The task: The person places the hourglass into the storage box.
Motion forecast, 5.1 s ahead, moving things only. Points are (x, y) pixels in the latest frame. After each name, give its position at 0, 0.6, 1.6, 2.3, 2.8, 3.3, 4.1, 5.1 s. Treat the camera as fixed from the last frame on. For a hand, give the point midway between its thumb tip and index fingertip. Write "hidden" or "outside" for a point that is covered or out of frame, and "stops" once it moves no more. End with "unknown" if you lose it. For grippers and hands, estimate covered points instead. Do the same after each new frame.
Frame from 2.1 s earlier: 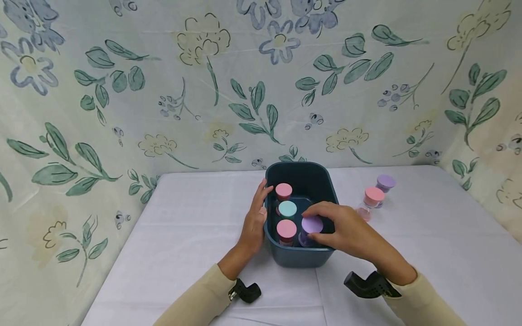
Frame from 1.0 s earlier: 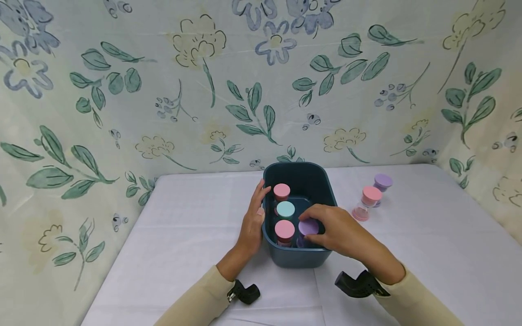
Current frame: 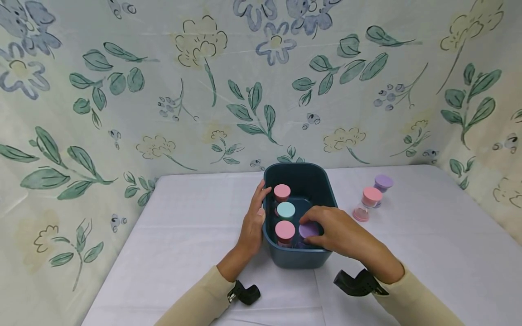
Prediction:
right hand: (308, 234) (307, 233) (308, 221) (330, 200) (338, 194) (350, 187) (367, 177) (375, 175)

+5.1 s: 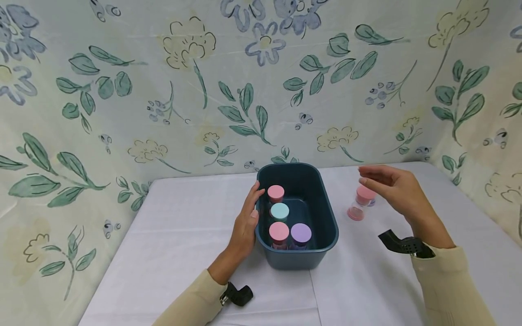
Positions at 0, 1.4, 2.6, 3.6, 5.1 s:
pink hourglass: (361, 203) (361, 203) (363, 204) (364, 202) (362, 191)
right hand: (367, 174) (371, 181) (369, 187) (367, 191) (371, 179)

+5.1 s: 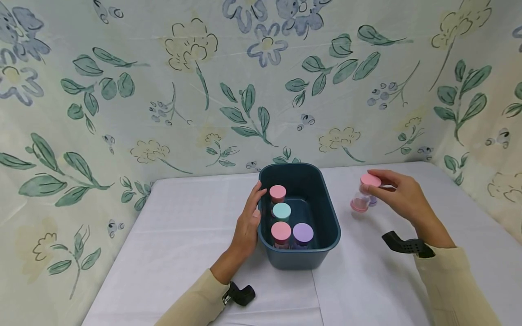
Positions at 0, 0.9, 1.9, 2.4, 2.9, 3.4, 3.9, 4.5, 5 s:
pink hourglass: (365, 193) (360, 188) (353, 192) (353, 186) (350, 181) (344, 178) (329, 181) (315, 190) (310, 197)
right hand: (373, 179) (368, 175) (363, 177) (362, 170) (359, 164) (353, 162) (336, 163) (322, 173) (315, 181)

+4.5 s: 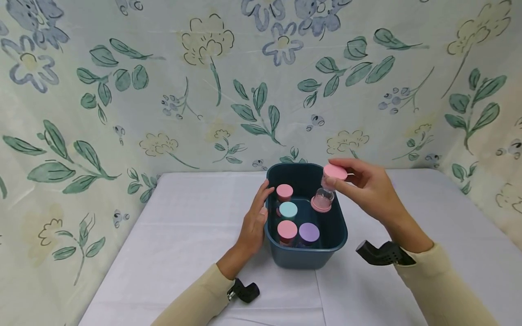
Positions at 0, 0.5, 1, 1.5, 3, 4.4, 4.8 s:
pink hourglass: (328, 188) (323, 196) (317, 201) (316, 204) (310, 210) stops
right hand: (335, 172) (327, 180) (321, 187) (317, 192) (310, 205) (309, 213) (310, 214)

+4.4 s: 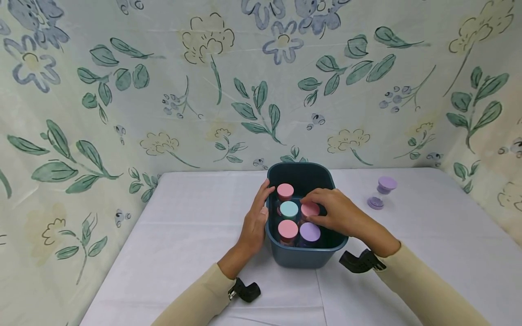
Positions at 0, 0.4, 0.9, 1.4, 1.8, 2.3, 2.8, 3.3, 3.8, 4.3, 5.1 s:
right hand: (309, 212) (310, 213) (309, 213) (309, 211) (309, 208) (311, 207) (312, 204) (311, 203) (315, 194) (331, 182) (358, 168)

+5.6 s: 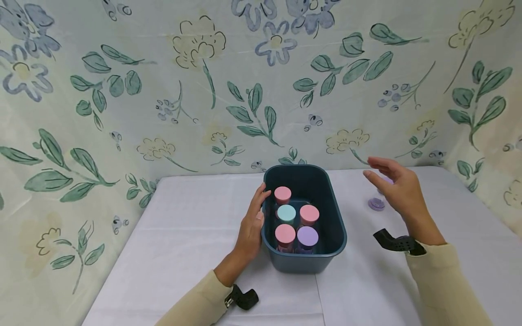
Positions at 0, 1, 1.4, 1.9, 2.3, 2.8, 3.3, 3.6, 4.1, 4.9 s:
purple hourglass: (379, 197) (379, 197) (379, 197) (379, 197) (382, 196) (380, 194) (371, 196) (365, 197) (355, 195) (338, 190)
right hand: (373, 165) (394, 167) (396, 170) (392, 176) (388, 179) (389, 179) (386, 179) (384, 179) (376, 175) (367, 167)

